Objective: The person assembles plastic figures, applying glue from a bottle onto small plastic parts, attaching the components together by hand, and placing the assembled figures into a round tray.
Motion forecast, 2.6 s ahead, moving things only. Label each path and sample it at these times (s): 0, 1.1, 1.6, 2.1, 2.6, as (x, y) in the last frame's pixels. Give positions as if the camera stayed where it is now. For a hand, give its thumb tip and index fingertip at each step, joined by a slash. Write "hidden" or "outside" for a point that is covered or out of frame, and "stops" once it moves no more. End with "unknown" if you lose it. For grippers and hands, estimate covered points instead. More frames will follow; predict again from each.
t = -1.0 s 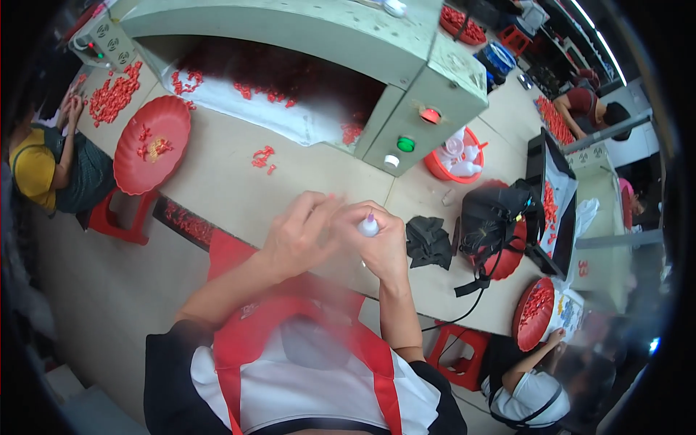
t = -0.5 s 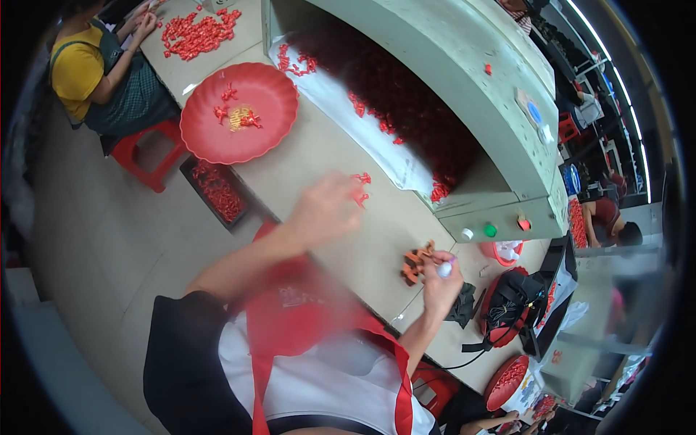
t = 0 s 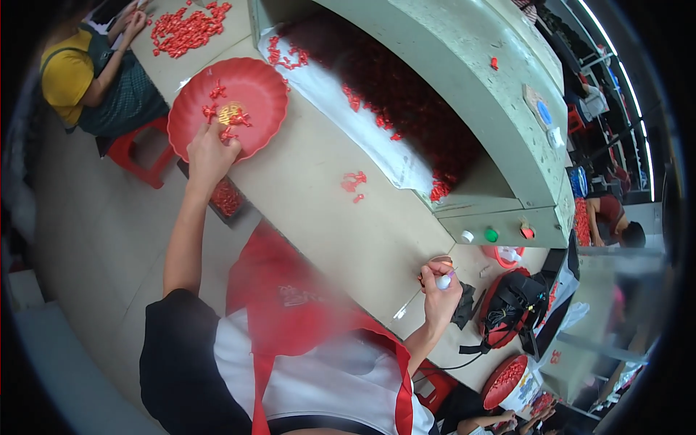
small white glue bottle: (444, 282) (439, 289) (424, 280) (421, 285) (425, 288)
left hand: (230, 140)/(220, 126) (248, 122)/(243, 106) (356, 372)/(373, 371) (409, 182)/(427, 183) (393, 148)/(402, 140)
right hand: (427, 270)/(431, 268) (423, 277)/(428, 275) (412, 270)/(418, 267) (410, 277)/(414, 273) (412, 280)/(429, 268)

